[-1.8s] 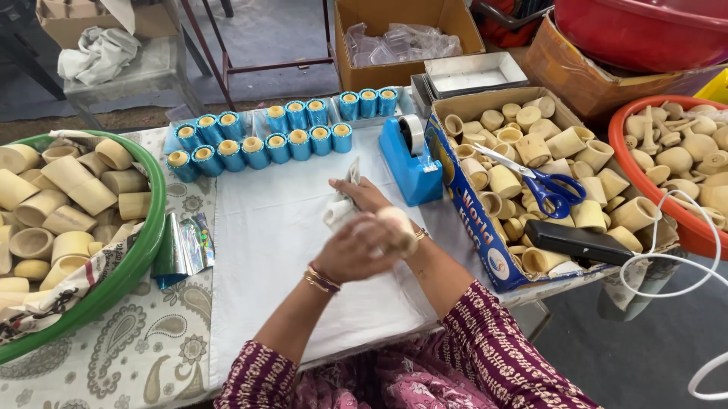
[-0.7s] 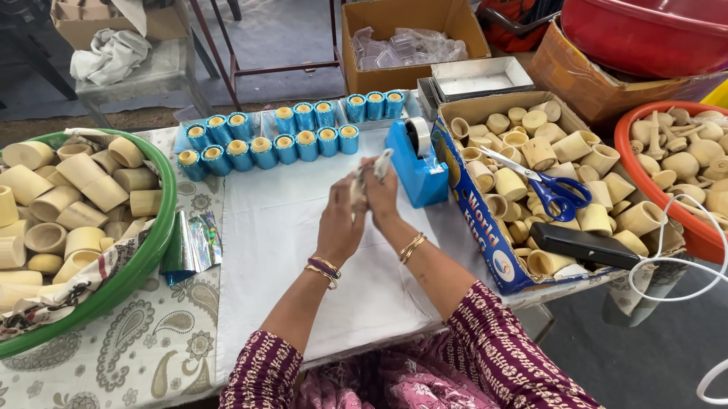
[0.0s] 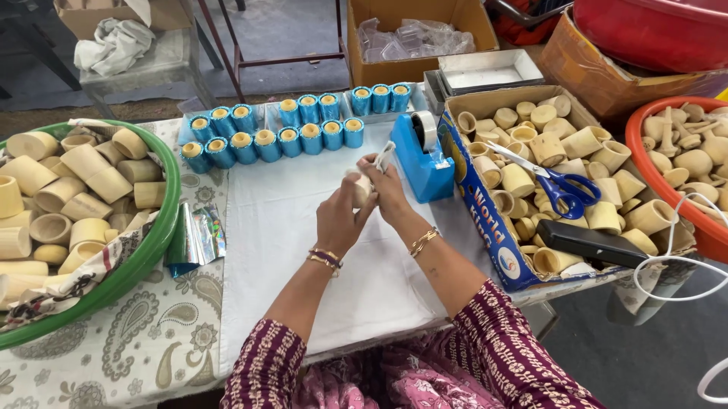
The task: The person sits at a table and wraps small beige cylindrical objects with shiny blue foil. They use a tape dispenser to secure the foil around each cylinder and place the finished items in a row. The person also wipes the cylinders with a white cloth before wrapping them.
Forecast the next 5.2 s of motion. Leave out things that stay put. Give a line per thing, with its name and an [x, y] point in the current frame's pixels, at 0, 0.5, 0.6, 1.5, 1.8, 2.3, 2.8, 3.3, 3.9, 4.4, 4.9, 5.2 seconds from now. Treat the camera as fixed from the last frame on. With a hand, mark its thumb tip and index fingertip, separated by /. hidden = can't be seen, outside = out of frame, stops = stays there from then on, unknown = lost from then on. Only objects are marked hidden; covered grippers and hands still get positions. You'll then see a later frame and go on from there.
white wiping cloth: [383, 158] [386, 161] [380, 169] [374, 167] [384, 155] [472, 119] [525, 137] stops
beige wooden cylinder cup: [362, 190] [364, 178] [362, 178] [350, 177] [356, 180] [353, 198] [362, 213] [356, 219] [359, 218] stops
blue and silver foil sheet: hidden hidden hidden hidden hidden hidden hidden hidden hidden [270, 208] [344, 192] [354, 176]
green and silver foil sheet: [196, 237] [196, 237] [196, 237] [196, 237] [196, 237] [196, 237] [196, 237] [190, 234] [222, 218] [267, 213] [342, 197] [350, 183]
left hand: [376, 194]/[358, 176] [372, 190]/[368, 176] [358, 181]/[360, 177] [356, 183]/[352, 177] [367, 190]/[359, 185] [366, 205]/[354, 194] [368, 219]/[360, 203] [226, 215]/[227, 212] [211, 213]/[212, 214] [274, 182]/[269, 188] [336, 199]/[322, 168] [331, 186]/[329, 177]
right hand: [363, 163]/[362, 163] [366, 161]/[368, 160] [368, 165]/[366, 162] [355, 162]/[348, 168] [365, 156]/[358, 167] [477, 112]/[494, 91] [365, 189]/[361, 168] [345, 208]/[342, 198] [348, 206]/[345, 198] [349, 198]/[347, 185] [351, 188]/[351, 188] [366, 172]/[366, 171]

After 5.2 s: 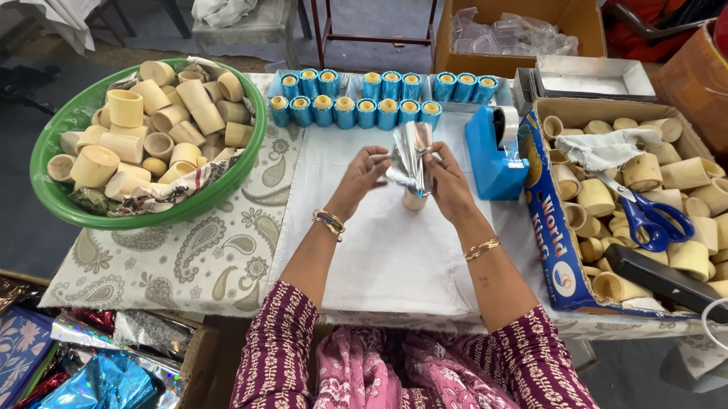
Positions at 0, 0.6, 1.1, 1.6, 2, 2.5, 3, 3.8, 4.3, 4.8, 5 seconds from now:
beige wooden cylinder cup: [414, 199] [414, 199] [414, 199] [414, 199] [414, 199] [414, 199] [414, 199] [429, 185] [411, 200] [405, 188] [413, 162]
blue and silver foil sheet: [412, 157] [403, 152] [407, 158] [412, 147] [446, 140] [410, 136] [424, 139] [389, 177] [386, 190] [381, 177] [382, 181]
green and silver foil sheet: [409, 159] [400, 155] [407, 160] [375, 167] [273, 187] [263, 197] stops
left hand: [388, 162]/[388, 154] [363, 156]/[353, 148] [386, 176]/[383, 153] [366, 167]/[363, 153] [256, 204]/[239, 171] [411, 208]/[412, 166] [394, 152]/[384, 137] [379, 173]/[366, 118] [388, 160]/[387, 167] [376, 154]/[372, 149] [383, 155]/[383, 159]
right hand: [425, 155]/[425, 154] [445, 146]/[446, 148] [420, 154]/[411, 157] [449, 139]/[441, 141] [455, 137]/[454, 141] [422, 156]/[423, 151] [441, 143]/[442, 130] [433, 199]/[424, 174] [417, 183]/[403, 189] [413, 187]/[403, 183] [422, 162]/[417, 156]

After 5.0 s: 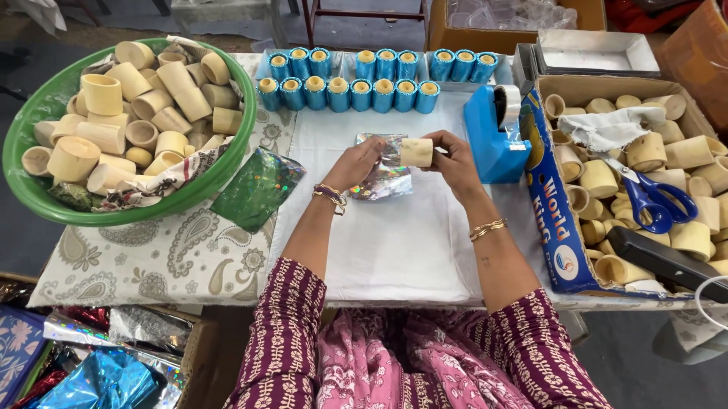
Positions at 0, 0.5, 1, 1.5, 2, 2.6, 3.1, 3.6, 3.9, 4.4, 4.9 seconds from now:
beige wooden cylinder cup: [416, 152] [397, 163] [403, 169] [403, 165] [406, 166] [406, 162] [405, 165] [408, 167] [407, 175] [403, 188] [402, 183]
blue and silver foil sheet: [382, 170] [395, 176] [391, 159] [398, 160] [402, 163] [402, 163] [401, 164] [404, 166] [397, 164] [398, 174] [400, 167]
left hand: [383, 143]/[382, 147] [395, 176]/[395, 155] [410, 188]/[405, 154] [401, 177]/[400, 157] [402, 171]/[404, 160] [404, 169]/[401, 160] [404, 169]/[400, 159] [407, 172]/[403, 162] [403, 170]/[408, 161] [398, 199]/[396, 175] [404, 210]/[387, 185]
right hand: [424, 151]/[418, 144] [421, 171]/[425, 160] [419, 186]/[417, 183] [409, 183]/[406, 161] [532, 133]/[534, 135] [524, 134]/[525, 136] [525, 163]/[527, 165] [454, 166]/[463, 141] [423, 190]/[423, 167] [426, 222]/[424, 193] [425, 200]/[424, 195]

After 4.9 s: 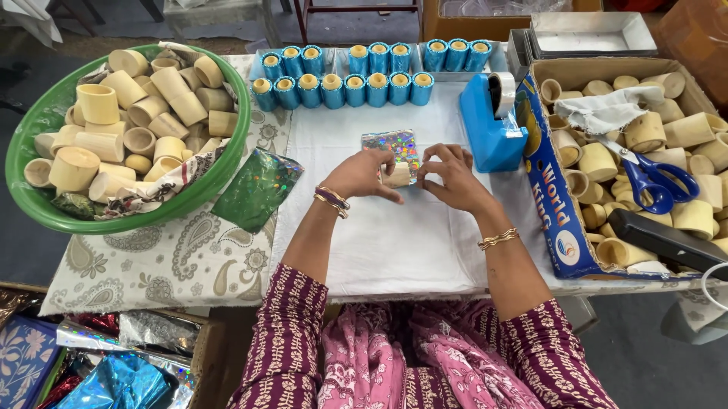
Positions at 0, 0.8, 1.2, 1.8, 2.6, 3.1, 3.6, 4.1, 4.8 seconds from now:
beige wooden cylinder cup: [396, 174] [393, 161] [392, 163] [391, 164] [391, 167] [386, 163] [390, 164] [392, 168] [390, 158]
left hand: [400, 201]/[382, 177] [393, 172]/[392, 159] [392, 175]/[390, 159] [393, 176]/[389, 158] [395, 184]/[392, 147] [379, 152]/[374, 132] [379, 148]/[376, 140] [386, 161]/[390, 157] [382, 163]/[383, 156]
right hand: [421, 190]/[419, 185] [405, 179]/[405, 172] [401, 174]/[403, 167] [397, 169]/[400, 164] [401, 160]/[403, 154] [394, 172]/[397, 161] [393, 170]/[398, 158] [394, 168]/[403, 123] [395, 165]/[392, 160]

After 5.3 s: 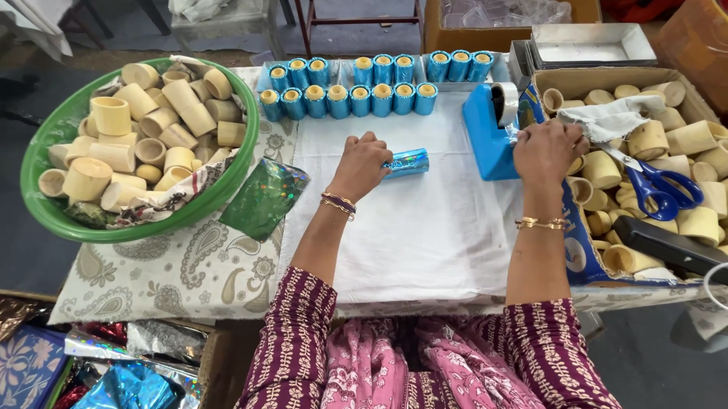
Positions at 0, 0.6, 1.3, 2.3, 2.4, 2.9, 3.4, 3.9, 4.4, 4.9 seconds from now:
beige wooden cylinder cup: [403, 164] [402, 165] [402, 166] [395, 168] [396, 167] [396, 167] [395, 168] [426, 145] [408, 143] [402, 140]
blue and silver foil sheet: [406, 162] [405, 164] [406, 164] [395, 168] [396, 167] [398, 166] [395, 168] [421, 139] [408, 144] [402, 138]
left hand: [390, 172]/[391, 165] [388, 173]/[388, 165] [389, 174]/[389, 166] [387, 172]/[388, 168] [387, 173]/[389, 168] [387, 174]/[389, 167] [384, 173]/[387, 167] [406, 156]/[398, 119] [410, 152]/[400, 133] [406, 145]/[391, 122]
right hand: [524, 130]/[529, 131] [523, 135]/[546, 112] [432, 175]/[435, 172] [400, 160]/[408, 138] [398, 161]/[410, 138] [416, 149]/[411, 143] [405, 178]/[397, 146] [409, 158]/[424, 124] [404, 159]/[427, 133] [395, 160]/[424, 138]

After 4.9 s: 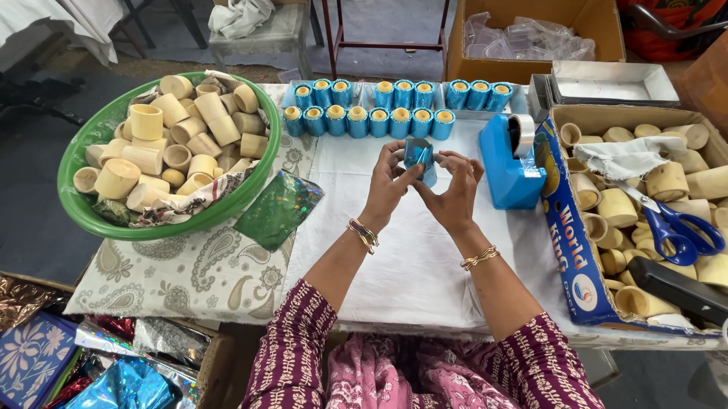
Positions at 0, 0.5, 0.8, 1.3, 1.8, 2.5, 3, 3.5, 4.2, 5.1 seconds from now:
left hand: [423, 168]/[410, 144] [414, 164]/[406, 149] [410, 160]/[407, 152] [406, 157]/[411, 154] [419, 167]/[416, 147] [412, 161]/[401, 143] [412, 167]/[414, 150] [422, 177]/[425, 159] [427, 179]/[416, 142] [430, 182]/[428, 156]
right hand: [411, 181]/[441, 162] [411, 181]/[431, 163] [414, 179]/[421, 163] [416, 176]/[427, 160] [412, 179]/[421, 164] [411, 181]/[416, 165] [410, 186]/[416, 170] [420, 182]/[426, 164] [419, 185]/[430, 156] [420, 186]/[427, 163]

